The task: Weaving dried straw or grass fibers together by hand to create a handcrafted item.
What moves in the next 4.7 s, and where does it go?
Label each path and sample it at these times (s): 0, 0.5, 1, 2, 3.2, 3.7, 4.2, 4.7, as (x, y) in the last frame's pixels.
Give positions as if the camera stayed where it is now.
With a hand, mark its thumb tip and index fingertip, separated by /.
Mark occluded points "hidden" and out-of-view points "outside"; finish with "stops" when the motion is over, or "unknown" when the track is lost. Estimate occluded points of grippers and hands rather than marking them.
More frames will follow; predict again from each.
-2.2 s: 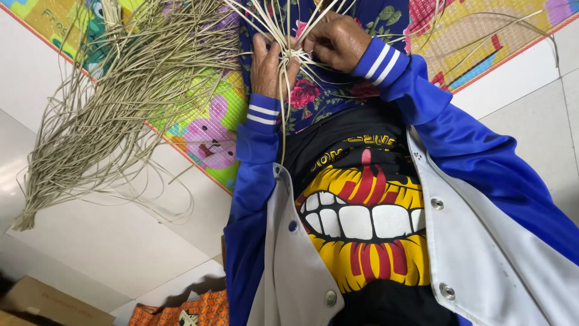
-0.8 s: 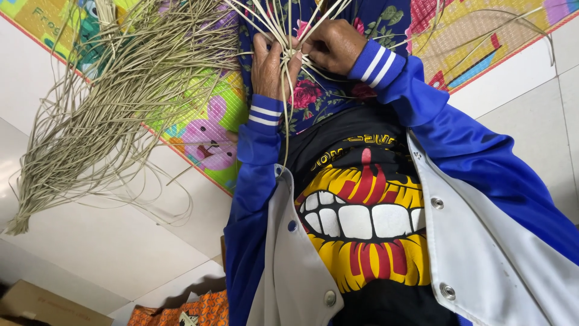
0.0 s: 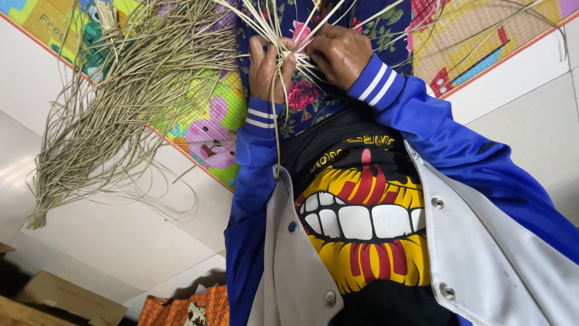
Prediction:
right hand: (316, 52)/(316, 52) (310, 50)/(300, 46) (309, 45)/(303, 38) (292, 40)/(304, 42) (300, 49)/(290, 37) (301, 57)/(291, 42) (300, 48)/(289, 45) (322, 52)/(302, 49)

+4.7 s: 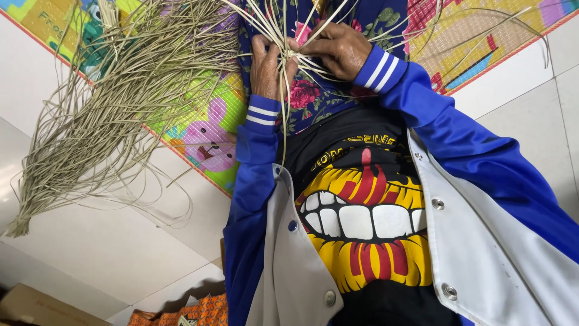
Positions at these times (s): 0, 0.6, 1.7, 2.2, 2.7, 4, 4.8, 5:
left hand: (295, 61)/(295, 47) (294, 61)/(294, 48) (289, 71)/(294, 47) (289, 47)/(293, 43) (291, 62)/(293, 46) (289, 68)/(293, 46) (304, 57)/(292, 44) (304, 58)/(292, 44)
right hand: (321, 53)/(302, 50) (316, 58)/(302, 51) (304, 62)/(303, 53) (308, 66)/(302, 48) (312, 69)/(302, 60) (309, 74)/(309, 69) (319, 78)/(313, 77) (323, 80)/(323, 76)

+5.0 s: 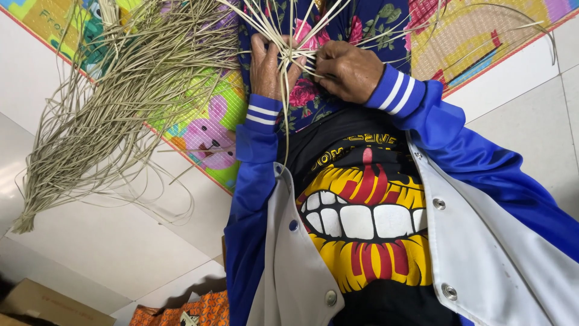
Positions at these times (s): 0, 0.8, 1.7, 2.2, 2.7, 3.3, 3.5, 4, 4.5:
left hand: (305, 58)/(293, 44) (308, 63)/(294, 45) (305, 67)/(293, 44) (310, 65)/(295, 45) (301, 61)/(293, 47) (300, 67)/(294, 45) (301, 66)/(294, 47) (300, 69)/(295, 46) (297, 70)/(294, 46)
right hand: (324, 80)/(324, 76) (321, 74)/(320, 73) (319, 56)/(314, 56) (322, 65)/(317, 59) (319, 73)/(317, 68) (320, 61)/(318, 57) (320, 70)/(319, 61) (320, 73)/(319, 69) (317, 68)/(317, 66)

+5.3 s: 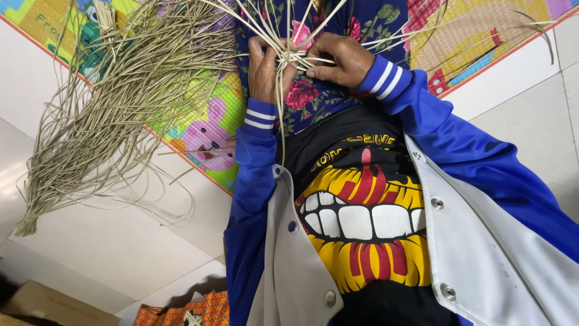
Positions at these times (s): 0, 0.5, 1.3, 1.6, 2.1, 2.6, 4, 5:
left hand: (290, 69)/(290, 46) (294, 73)/(292, 45) (300, 65)/(290, 45) (300, 65)/(290, 46) (297, 67)/(291, 44) (293, 55)/(294, 47) (300, 66)/(290, 42) (295, 71)/(294, 47)
right hand: (310, 74)/(314, 63) (313, 69)/(315, 64) (313, 64)/(314, 63) (314, 62)/(312, 57) (312, 69)/(307, 62) (307, 67)/(305, 58) (297, 68)/(294, 55) (301, 84)/(297, 77)

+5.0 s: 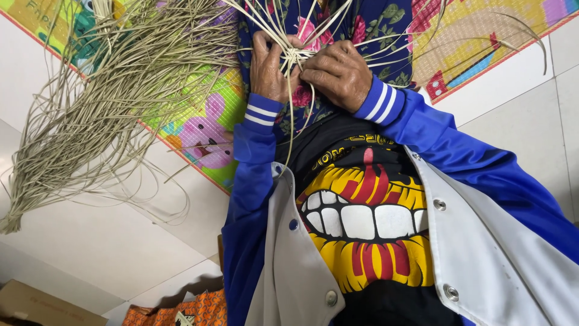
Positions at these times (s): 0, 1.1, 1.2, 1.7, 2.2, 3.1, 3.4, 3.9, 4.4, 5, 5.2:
left hand: (299, 68)/(299, 44) (298, 64)/(302, 44) (290, 68)/(303, 43) (315, 66)/(303, 42) (306, 69)/(297, 37) (298, 67)/(298, 38) (298, 65)/(297, 36) (296, 63)/(296, 35) (304, 68)/(301, 41) (293, 69)/(299, 42) (305, 69)/(301, 42)
right hand: (305, 81)/(301, 74) (308, 92)/(297, 78) (308, 91)/(297, 77) (314, 74)/(318, 65) (304, 59)/(300, 51) (297, 58)/(298, 55) (298, 60)/(297, 58) (304, 58)/(306, 56) (308, 66)/(309, 64) stops

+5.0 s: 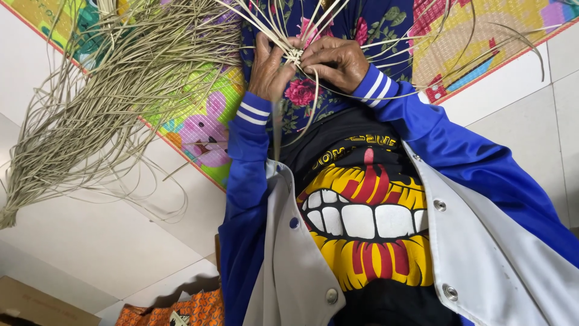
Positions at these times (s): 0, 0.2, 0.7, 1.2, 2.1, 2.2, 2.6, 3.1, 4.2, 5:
woven straw piece with radiating strands: (294, 55) (294, 55) (295, 53) (296, 55) (293, 57) (293, 58) (295, 57) (300, 61) (317, 27) (281, 10)
left hand: (292, 70)/(299, 43) (304, 71)/(300, 43) (300, 54)/(300, 44) (296, 73)/(298, 43) (296, 67)/(298, 45) (297, 67)/(298, 45) (298, 67)/(298, 47) (301, 71)/(308, 46) (283, 20)/(278, 5) (260, 11)/(253, 2)
right hand: (306, 72)/(303, 66) (308, 69)/(305, 63) (308, 69)/(305, 61) (314, 63)/(308, 64) (307, 53)/(312, 53) (305, 51)/(306, 46) (313, 63)/(321, 59) (309, 65)/(311, 60) outside (298, 12)/outside

